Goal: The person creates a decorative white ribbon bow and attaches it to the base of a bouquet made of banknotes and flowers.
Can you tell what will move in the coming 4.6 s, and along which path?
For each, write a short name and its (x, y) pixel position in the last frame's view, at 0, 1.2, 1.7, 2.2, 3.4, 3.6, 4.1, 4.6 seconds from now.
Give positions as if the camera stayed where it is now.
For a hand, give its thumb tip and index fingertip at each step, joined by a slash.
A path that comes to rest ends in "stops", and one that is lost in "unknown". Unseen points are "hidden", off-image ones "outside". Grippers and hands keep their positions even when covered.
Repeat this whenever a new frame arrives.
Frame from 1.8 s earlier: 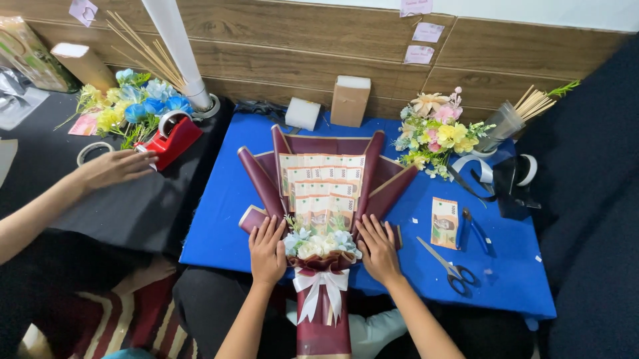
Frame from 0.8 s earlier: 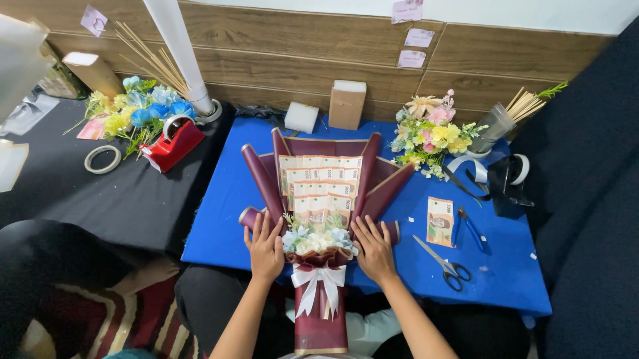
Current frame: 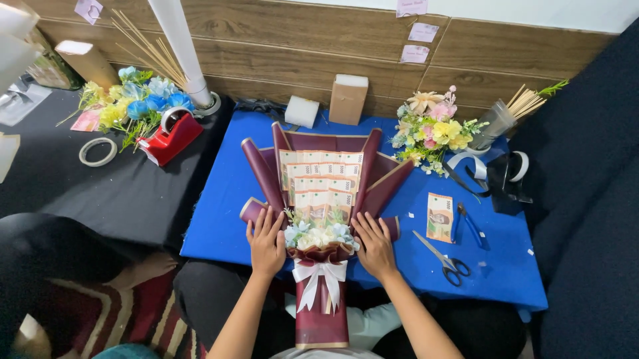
right hand: (356, 236)/(351, 218) (359, 191)/(369, 173) (357, 187)/(362, 168) (353, 215)/(356, 197) (356, 202)/(361, 204) (360, 198)/(368, 173) (361, 192)/(373, 178) (365, 197)/(370, 180)

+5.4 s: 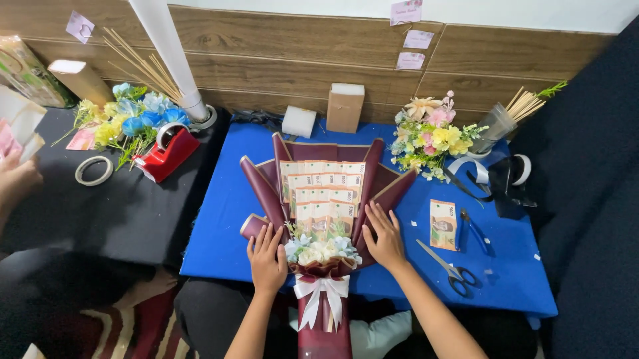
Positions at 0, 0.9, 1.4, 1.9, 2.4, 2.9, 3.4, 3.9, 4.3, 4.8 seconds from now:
right hand: (363, 226)/(364, 206) (350, 207)/(355, 187) (352, 205)/(366, 188) (355, 204)/(367, 188) (361, 225)/(367, 204) (357, 233)/(354, 213) (357, 229)/(360, 209) (360, 187)/(372, 170) (361, 200)/(367, 180) (359, 240)/(360, 219)

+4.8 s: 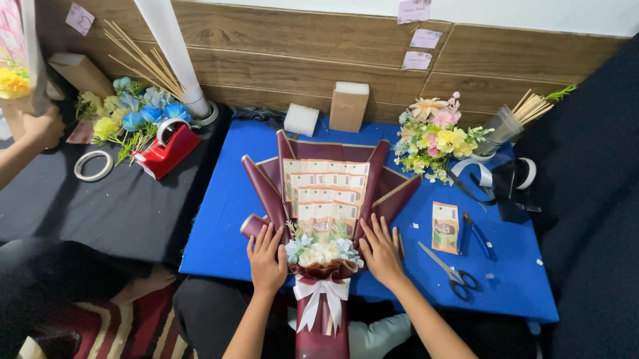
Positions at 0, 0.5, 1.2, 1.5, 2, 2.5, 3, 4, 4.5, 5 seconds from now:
left hand: (283, 246)/(281, 228) (252, 239)/(245, 224) (241, 233)/(227, 222) stops
right hand: (361, 241)/(362, 220) (400, 250)/(406, 235) (365, 186)/(378, 166) (368, 188)/(378, 173) (369, 189)/(375, 172) (367, 195)/(375, 180) (366, 198)/(378, 181) (363, 209)/(373, 190) (363, 199)/(371, 181) (364, 199)/(377, 184)

